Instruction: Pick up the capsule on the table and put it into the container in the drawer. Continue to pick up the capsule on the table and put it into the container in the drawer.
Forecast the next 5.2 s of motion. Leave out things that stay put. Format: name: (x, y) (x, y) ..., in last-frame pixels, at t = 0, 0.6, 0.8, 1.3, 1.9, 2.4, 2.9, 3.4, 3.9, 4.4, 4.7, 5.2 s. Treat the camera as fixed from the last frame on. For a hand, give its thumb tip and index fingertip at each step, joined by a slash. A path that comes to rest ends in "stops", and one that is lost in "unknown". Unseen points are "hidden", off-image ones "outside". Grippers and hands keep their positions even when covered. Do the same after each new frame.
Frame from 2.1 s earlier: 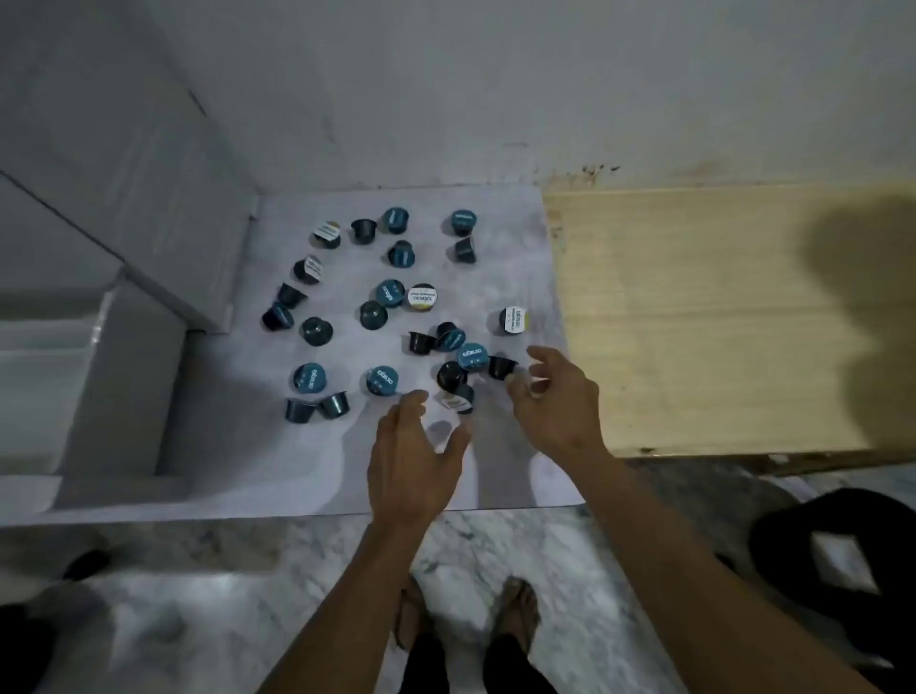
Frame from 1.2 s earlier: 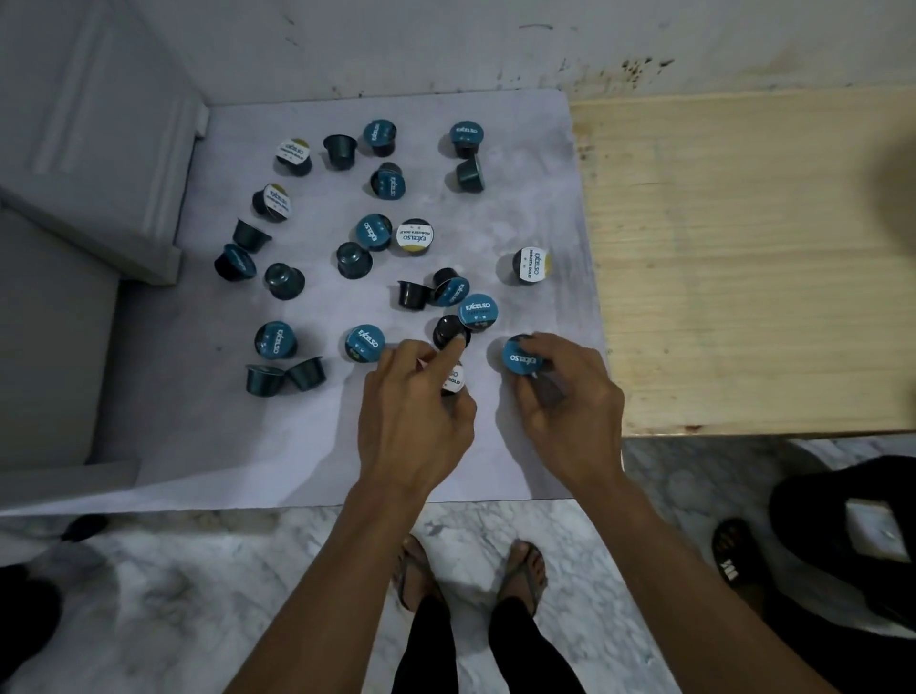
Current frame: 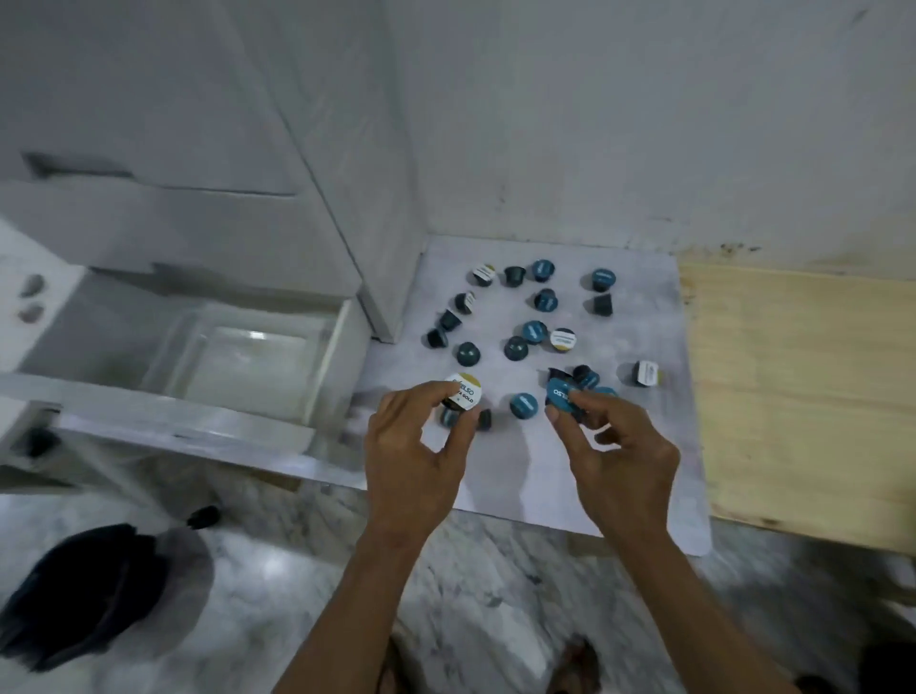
white-lidded coffee capsule: (462, 392) outside (50, 340) (154, 358) (169, 377) (166, 387) (161, 396) stops
teal coffee capsule: (563, 395) (194, 374) (172, 355) (199, 370) (197, 385) (191, 394) stops
left hand: (471, 409)/(457, 385) (9, 383)/outside (59, 350)/(58, 334) (153, 368)/(157, 359) (156, 393)/(158, 378) (169, 382)/(185, 371) (145, 357)/(168, 339) (128, 344)/(145, 325) (355, 414)/(375, 385) (429, 400)/(421, 375) (456, 413)/(447, 382) (454, 428)/(448, 412)
right hand: (556, 413)/(574, 395) (184, 397)/(194, 378) (163, 374)/(169, 357) (190, 376)/(196, 365) (197, 395)/(198, 386) (192, 399)/(189, 393) (167, 369)/(184, 343) (139, 360)/(187, 336) (430, 481)/(474, 463) (524, 426)/(541, 407) (516, 421)/(533, 395) (515, 424)/(522, 405)

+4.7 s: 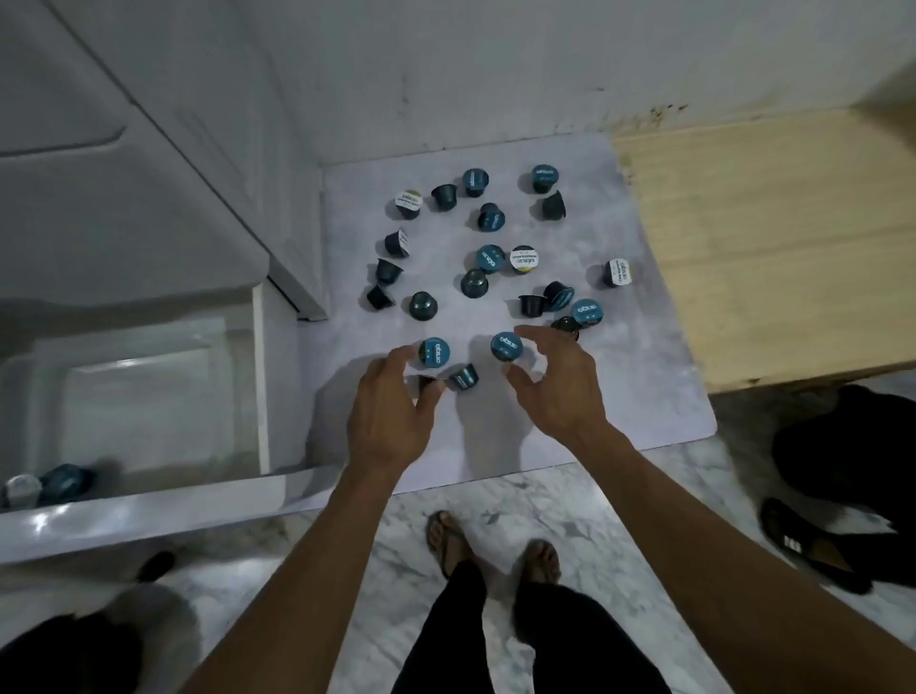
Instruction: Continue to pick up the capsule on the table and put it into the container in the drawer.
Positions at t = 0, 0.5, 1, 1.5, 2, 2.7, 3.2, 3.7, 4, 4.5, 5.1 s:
teal coffee capsule: (426, 384) (426, 384) (423, 387) (409, 383) outside (43, 427) (89, 432) (94, 457) (98, 473) stops
teal coffee capsule: (505, 346) (502, 353) (500, 356) (505, 345) (107, 403) (118, 418) (132, 430) (133, 444) (133, 473) stops
left hand: (440, 382)/(414, 348) (439, 396)/(425, 380) (438, 399)/(419, 388) (426, 409)/(397, 381) outside (32, 446)/(29, 427) (71, 459)/(71, 436) (82, 448)/(84, 439) (86, 468)/(85, 456) (48, 437)/(54, 411) (43, 420)/(39, 380)
right hand: (509, 368)/(518, 333) (503, 369)/(504, 346) (502, 372)/(508, 353) (500, 369)/(517, 341) (93, 443)/(90, 407) (104, 436)/(105, 418) (125, 448)/(124, 435) (128, 458)/(122, 443) (128, 475)/(119, 466) (69, 446)/(79, 402) (88, 449)/(167, 379)

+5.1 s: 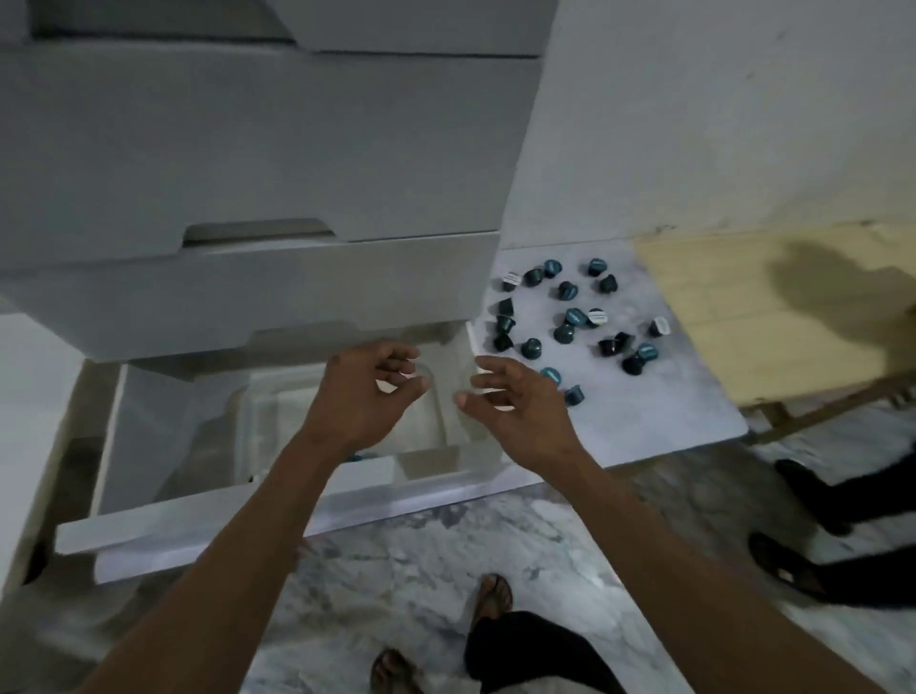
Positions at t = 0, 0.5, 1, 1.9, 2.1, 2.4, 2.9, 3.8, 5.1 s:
teal coffee capsule: (550, 376) (550, 376) (550, 376) (558, 376) (583, 344) (492, 324) (357, 409) (375, 436) (383, 456)
teal coffee capsule: (572, 395) (572, 395) (572, 395) (588, 377) (608, 347) (549, 322) (401, 418) (395, 438) (409, 451)
left hand: (428, 379)/(419, 357) (603, 355)/(595, 336) (552, 394)/(547, 365) (566, 385)/(556, 374) (591, 356)/(583, 340) (501, 341)/(489, 318) (359, 423)/(356, 411) (365, 445)/(366, 433) (418, 354)/(410, 335)
right hand: (458, 394)/(476, 362) (661, 358)/(662, 344) (575, 396)/(575, 370) (594, 388)/(596, 373) (611, 359)/(615, 343) (554, 337)/(556, 319) (405, 428)/(406, 418) (401, 443)/(399, 426) (458, 342)/(462, 321)

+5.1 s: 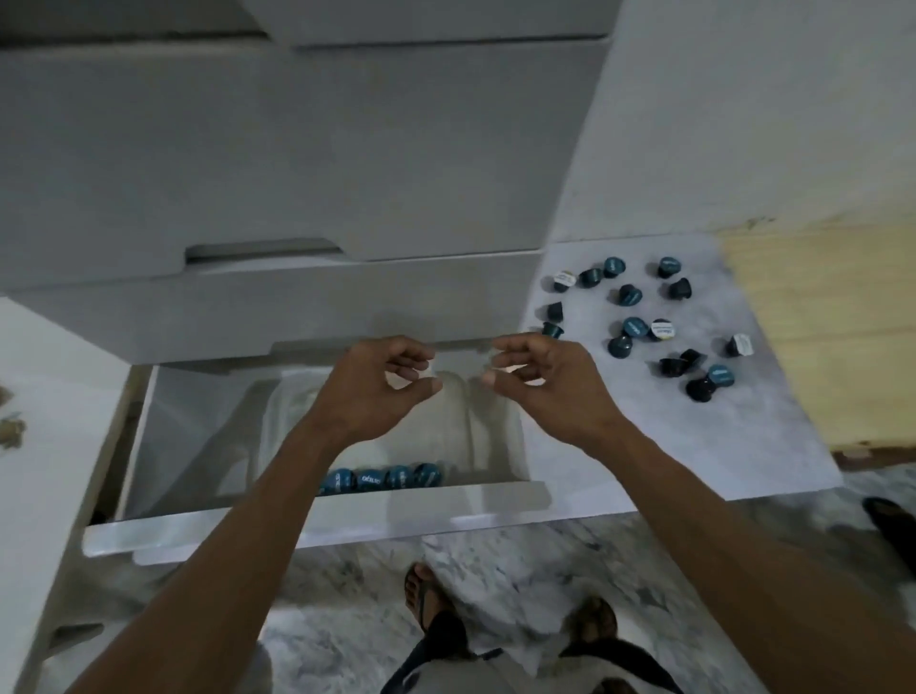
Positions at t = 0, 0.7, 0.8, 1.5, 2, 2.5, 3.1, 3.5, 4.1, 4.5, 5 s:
teal coffee capsule: (700, 389) (700, 389) (700, 389) (704, 390) (698, 387) (690, 382) (704, 378) (645, 390) (266, 443) (280, 443) (291, 446)
white-lidded coffee capsule: (739, 345) (739, 345) (739, 345) (740, 345) (732, 344) (735, 353) (756, 347) (714, 360) (416, 407) (339, 429) (317, 443)
left hand: (440, 383)/(433, 359) (767, 408)/(749, 388) (752, 395)/(732, 376) (724, 396)/(706, 373) (715, 393)/(699, 366) (700, 393)/(688, 383) (717, 388)/(703, 375) (659, 406)/(645, 389) (276, 459)/(260, 441) (281, 457)/(280, 438) (281, 461)/(283, 447)
right hand: (485, 375)/(493, 348) (871, 389)/(873, 368) (852, 377)/(855, 356) (751, 350)/(747, 338) (739, 350)/(738, 341) (741, 363)/(749, 350) (765, 359)/(772, 343) (725, 374)/(727, 350) (419, 428)/(418, 407) (341, 440)/(335, 426) (319, 456)/(315, 442)

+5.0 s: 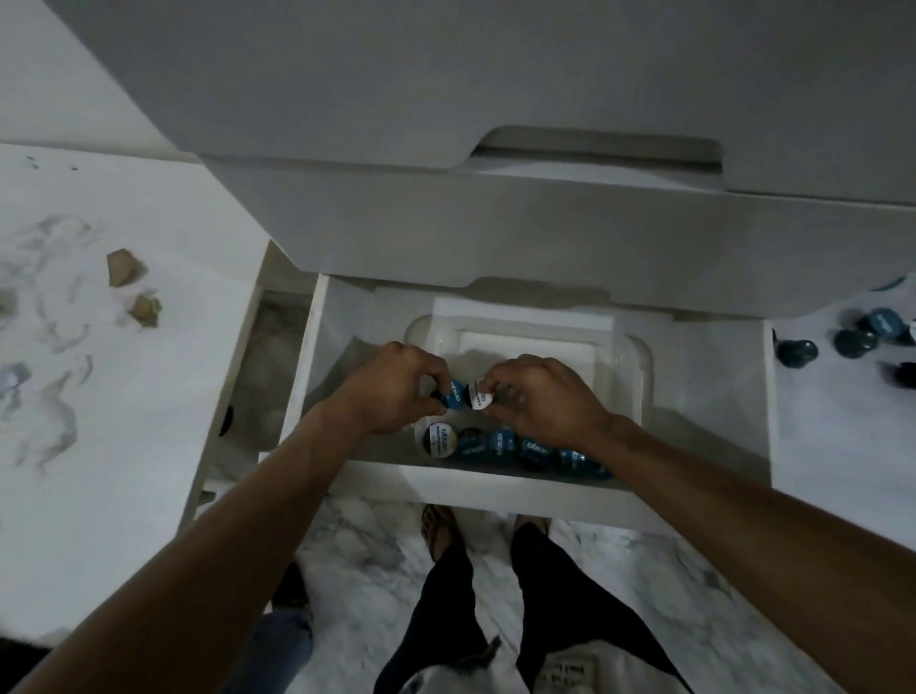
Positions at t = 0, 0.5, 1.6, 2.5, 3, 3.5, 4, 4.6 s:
white-lidded coffee capsule: (481, 395) (487, 398) (476, 417) stops
teal coffee capsule: (906, 375) (906, 375) (906, 375) (906, 375) (906, 375) (911, 380) (900, 391) outside
left hand: (444, 409)/(446, 393) (444, 392)/(446, 388) (445, 393)/(454, 364) outside outside outside outside outside
right hand: (486, 412)/(482, 394) (500, 415)/(486, 397) (486, 406)/(489, 366) outside outside outside outside outside

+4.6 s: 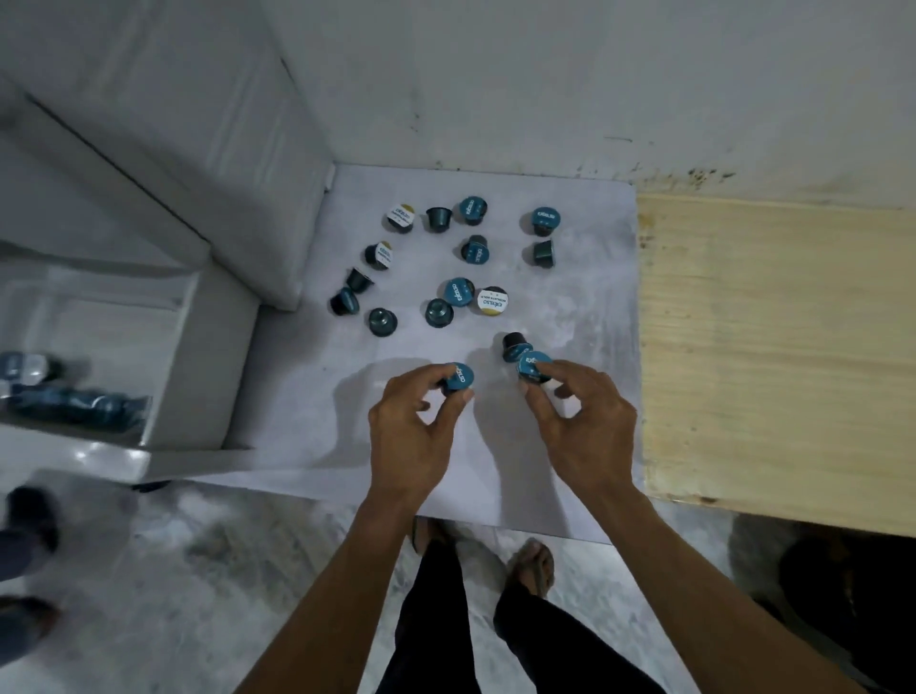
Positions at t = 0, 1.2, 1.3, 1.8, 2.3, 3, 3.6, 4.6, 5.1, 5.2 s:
teal coffee capsule: (457, 378) outside outside (79, 355) (96, 372) (89, 379) (47, 390) (47, 390) hidden hidden
teal coffee capsule: (534, 366) outside (4, 347) (78, 349) (84, 368) (61, 373) (100, 384) (100, 384) (100, 384) hidden
left hand: (467, 390)/(460, 367) outside outside (29, 368)/(31, 351) (37, 381)/(52, 359) (41, 365)/(45, 351) outside (429, 370)/(422, 340) (452, 318)/(437, 311) (451, 316)/(438, 314)
right hand: (529, 386)/(543, 365) outside (7, 367)/(7, 349) (74, 366)/(85, 351) (88, 380)/(87, 364) (75, 374)/(80, 358) outside/(1, 348) (520, 419)/(540, 393) (513, 352)/(507, 340) (513, 346)/(511, 338)

